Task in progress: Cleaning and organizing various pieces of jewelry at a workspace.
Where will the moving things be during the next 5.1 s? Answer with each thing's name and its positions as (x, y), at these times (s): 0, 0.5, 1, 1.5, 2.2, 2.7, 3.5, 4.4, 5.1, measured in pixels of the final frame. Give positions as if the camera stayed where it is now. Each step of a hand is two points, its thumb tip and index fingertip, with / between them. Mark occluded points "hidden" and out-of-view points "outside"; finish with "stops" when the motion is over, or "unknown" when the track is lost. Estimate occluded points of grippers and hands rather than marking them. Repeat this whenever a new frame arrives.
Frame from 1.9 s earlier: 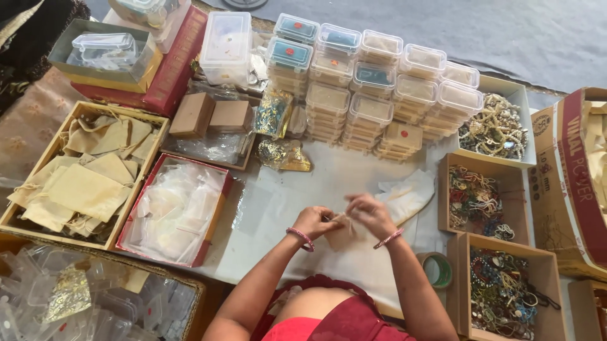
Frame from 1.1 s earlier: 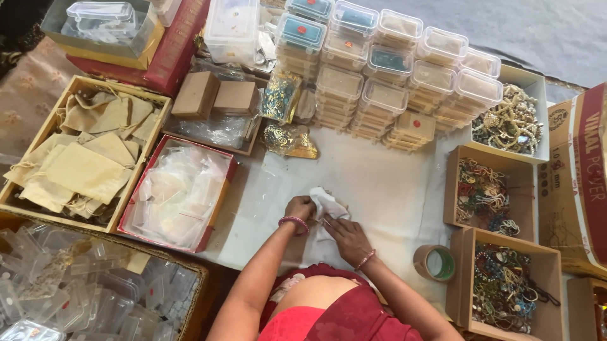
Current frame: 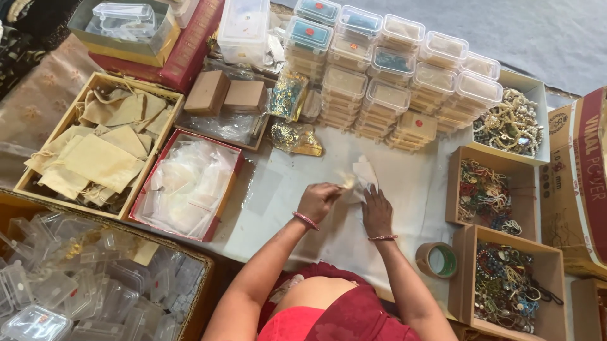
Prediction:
beige drawstring pouch: (347, 182) (317, 197) hidden hidden (314, 198) stops
white wiping cloth: (365, 178) (330, 182) (333, 206) (329, 177) (401, 186) stops
left hand: (334, 193)/(334, 190) (318, 212)/(317, 203) (316, 212)/(315, 205) (320, 209)/(318, 206) (262, 206)/(256, 196) outside outside outside (22, 306)/outside
right hand: (363, 203)/(366, 188) (328, 209)/(327, 191) (354, 221)/(343, 216) (329, 204)/(331, 187) (354, 201)/(361, 184) (349, 203)/(358, 191) (349, 202)/(357, 187) (379, 197)/(382, 187) (374, 192)/(377, 182)

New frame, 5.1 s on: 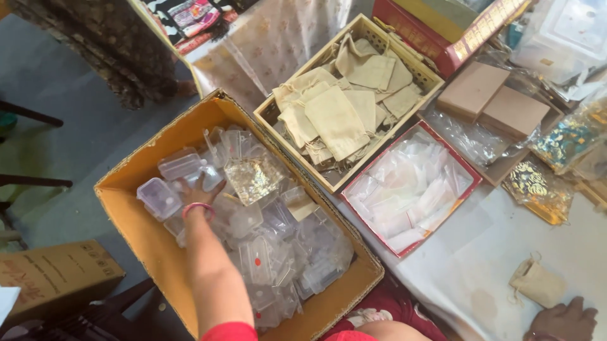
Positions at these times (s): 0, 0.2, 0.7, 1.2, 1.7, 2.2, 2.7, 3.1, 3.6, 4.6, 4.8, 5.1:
beige drawstring pouch: (539, 282) (539, 282) (539, 282) (539, 282) outside outside stops
white wiping cloth: outside outside outside outside outside outside outside outside outside outside (572, 267) (579, 265)
small clear plastic box with hinged lid: hidden hidden hidden hidden (529, 273) (508, 268) (506, 270) (503, 274) (502, 275) (512, 282) (493, 268) (505, 272)
left hand: (224, 180)/(198, 166) (246, 192)/(225, 173) (275, 204)/(263, 196) (304, 224)/(292, 199) (489, 265)/(515, 261) (482, 285)/(504, 244) (478, 274)/(505, 245) (478, 278)/(509, 242) (476, 279)/(511, 241) (479, 278)/(507, 254) (478, 277)/(500, 251) (481, 279)/(508, 253)
right hand: (563, 315)/(574, 308) (559, 312)/(572, 308) (538, 302)/(557, 297) (512, 320)/(534, 306) (496, 291)/(495, 265) (522, 310)/(544, 299) (529, 287)/(538, 286) (502, 296)/(523, 274) (533, 254)/(552, 252) (547, 278)/(562, 269) (508, 253)/(523, 242) (524, 264)/(531, 254)

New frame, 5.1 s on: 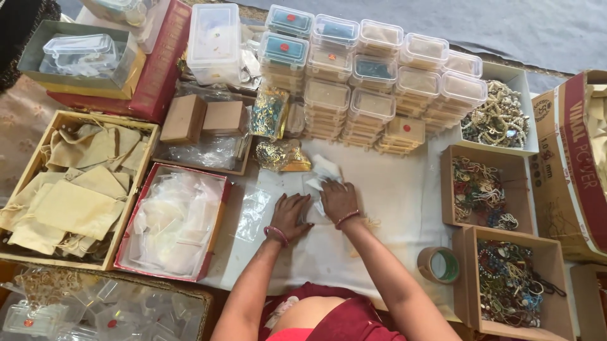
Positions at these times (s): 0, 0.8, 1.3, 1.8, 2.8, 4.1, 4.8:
white wiping cloth: (324, 174) (328, 172) (332, 183) (324, 185) (318, 179) (331, 199) (335, 205)
left hand: (311, 227)/(308, 195) (312, 228)/(302, 187) stops
right hand: (320, 194)/(320, 184) (312, 197)/(318, 183) (316, 205)/(317, 194) (330, 185)/(337, 177) (322, 189)/(318, 183) (310, 217)/(322, 219) (310, 223)/(323, 205)

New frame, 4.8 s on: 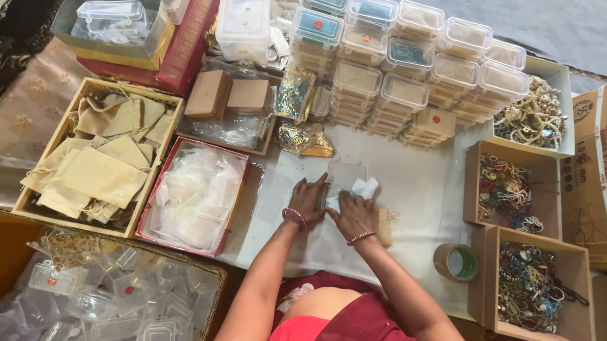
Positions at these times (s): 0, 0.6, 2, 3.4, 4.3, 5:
beige drawstring pouch: (383, 227) (383, 227) (383, 227) (357, 211) (365, 206) (354, 206)
white wiping cloth: (355, 193) (329, 207) (377, 186) (409, 204) stops
small clear plastic box with hinged lid: (341, 189) (348, 191) (343, 191) (348, 219) stops
left hand: (324, 215)/(324, 173) (323, 215)/(325, 173) (332, 216)/(330, 182) (341, 190)/(339, 190) (348, 188)/(346, 194) (351, 185)/(334, 184)
right hand: (327, 210)/(342, 193) (327, 205)/(328, 194) (348, 183)/(347, 179) (368, 193)/(370, 191) (368, 191)/(370, 178) (360, 191)/(362, 185)

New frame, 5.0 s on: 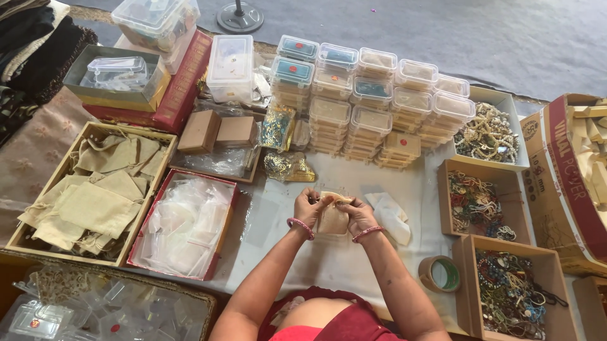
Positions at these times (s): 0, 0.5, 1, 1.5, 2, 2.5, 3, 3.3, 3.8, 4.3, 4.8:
beige drawstring pouch: (333, 213) (333, 215) (331, 217) (334, 221) (331, 218) (330, 216) (329, 215) (331, 215) (330, 215) (355, 201) hidden
small clear plastic box with hinged lid: (331, 229) (331, 229) (331, 229) (331, 229) (331, 229) (331, 229) (327, 204) (331, 213) (329, 214) (355, 201) (410, 134)
left hand: (331, 198)/(316, 198) (332, 203)/(326, 197) (333, 205)/(327, 201) (324, 208)/(325, 209) (321, 223)/(328, 216) (318, 226)/(321, 219) (326, 228)/(322, 224) (327, 226)/(319, 206) (323, 236)/(322, 208) (323, 235)/(312, 201) (326, 233)/(319, 209)
right hand: (341, 204)/(342, 198) (343, 207)/(347, 203) (341, 212)/(339, 204) (345, 207)/(338, 208) (332, 225)/(333, 219) (339, 226)/(335, 223) (341, 207)/(344, 196) (362, 186)/(347, 191) (336, 231)/(338, 220) (365, 213)/(368, 206) (408, 143)/(415, 136)

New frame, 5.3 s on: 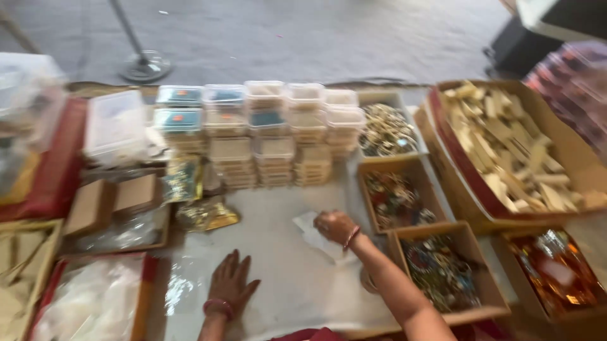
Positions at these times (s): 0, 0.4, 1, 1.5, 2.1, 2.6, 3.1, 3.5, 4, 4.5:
white wiping cloth: (318, 235) (318, 235) (318, 235) (318, 235) (262, 250) (333, 216) stops
pale gold beaded bracelet: hidden hidden (401, 195) (281, 261) (273, 264) (265, 267) (270, 266) stops
left hand: (257, 283)/(247, 257) (257, 283)/(247, 256) (256, 285)/(244, 259) (253, 278)/(243, 256) (262, 295)/(261, 287) (262, 291)/(261, 279) (269, 289)/(263, 282) stops
right hand: (321, 223)/(319, 220) (383, 203)/(386, 198) (403, 189)/(398, 185) (322, 222)/(321, 205) (275, 273)/(259, 267) (361, 205)/(365, 187) (397, 216)/(389, 210) (408, 220)/(411, 219) (408, 210)/(404, 206) (407, 206)/(406, 202)

